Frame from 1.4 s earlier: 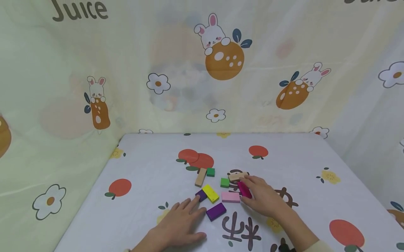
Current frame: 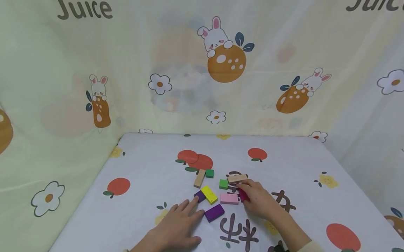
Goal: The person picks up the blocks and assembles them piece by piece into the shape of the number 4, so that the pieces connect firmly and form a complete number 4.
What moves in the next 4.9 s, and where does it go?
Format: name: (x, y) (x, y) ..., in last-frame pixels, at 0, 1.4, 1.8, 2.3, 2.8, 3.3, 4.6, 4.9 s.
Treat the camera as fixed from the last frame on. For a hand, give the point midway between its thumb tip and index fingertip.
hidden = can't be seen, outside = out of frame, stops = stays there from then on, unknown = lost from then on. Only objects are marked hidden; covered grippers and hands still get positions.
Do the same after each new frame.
magenta rectangular block: (243, 195) (237, 208) (235, 215) (231, 223) (230, 229) stops
right hand: (245, 191) (238, 206) (236, 213) (233, 221) (230, 227) (231, 228) (232, 212) (230, 208)

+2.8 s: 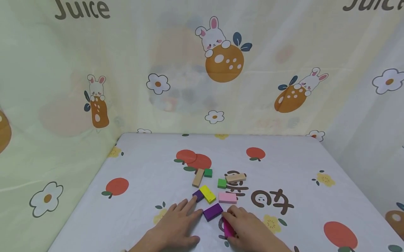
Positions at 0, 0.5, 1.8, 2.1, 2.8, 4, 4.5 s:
long purple block: (213, 212) (213, 212) (213, 212) (213, 212) (211, 212) (218, 208) (229, 204)
right hand: (229, 226) (229, 227) (230, 211) (228, 208) (216, 210) (221, 205) (229, 201)

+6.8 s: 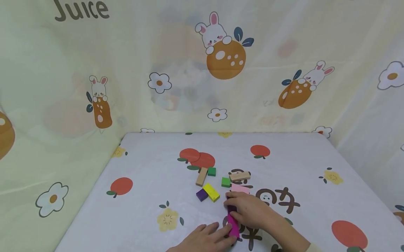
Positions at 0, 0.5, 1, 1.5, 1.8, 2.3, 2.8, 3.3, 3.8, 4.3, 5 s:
small light green block: (226, 182) (226, 182) (226, 182) (226, 182) (226, 182) (225, 182) (224, 183) (223, 184) (225, 189) (227, 190) (229, 191)
left hand: (240, 249) (240, 250) (239, 243) (236, 238) unknown
right hand: (233, 209) (233, 210) (233, 207) (233, 188) (233, 182) (228, 180) (228, 182) (227, 181) (229, 187) (231, 188) (232, 189)

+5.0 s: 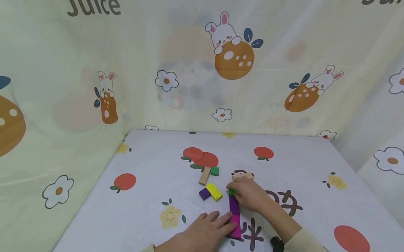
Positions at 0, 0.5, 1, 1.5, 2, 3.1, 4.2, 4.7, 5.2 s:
right hand: (235, 190) (236, 190) (236, 191) (235, 192) (235, 190) (237, 188) (246, 188) (247, 189) (246, 192)

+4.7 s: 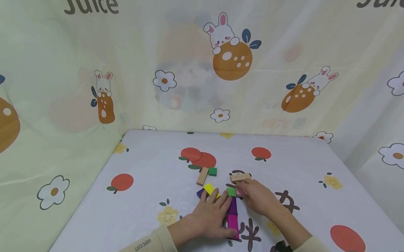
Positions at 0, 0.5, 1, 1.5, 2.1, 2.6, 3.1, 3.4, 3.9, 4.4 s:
right hand: (245, 189) (244, 192) (244, 192) (241, 200) (238, 210) stops

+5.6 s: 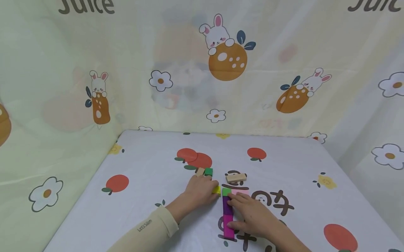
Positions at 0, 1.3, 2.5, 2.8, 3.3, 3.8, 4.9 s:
left hand: (223, 190) (223, 190) (234, 210) stops
right hand: (233, 211) (233, 210) (234, 209) (234, 209) (233, 209) (233, 205) (240, 171)

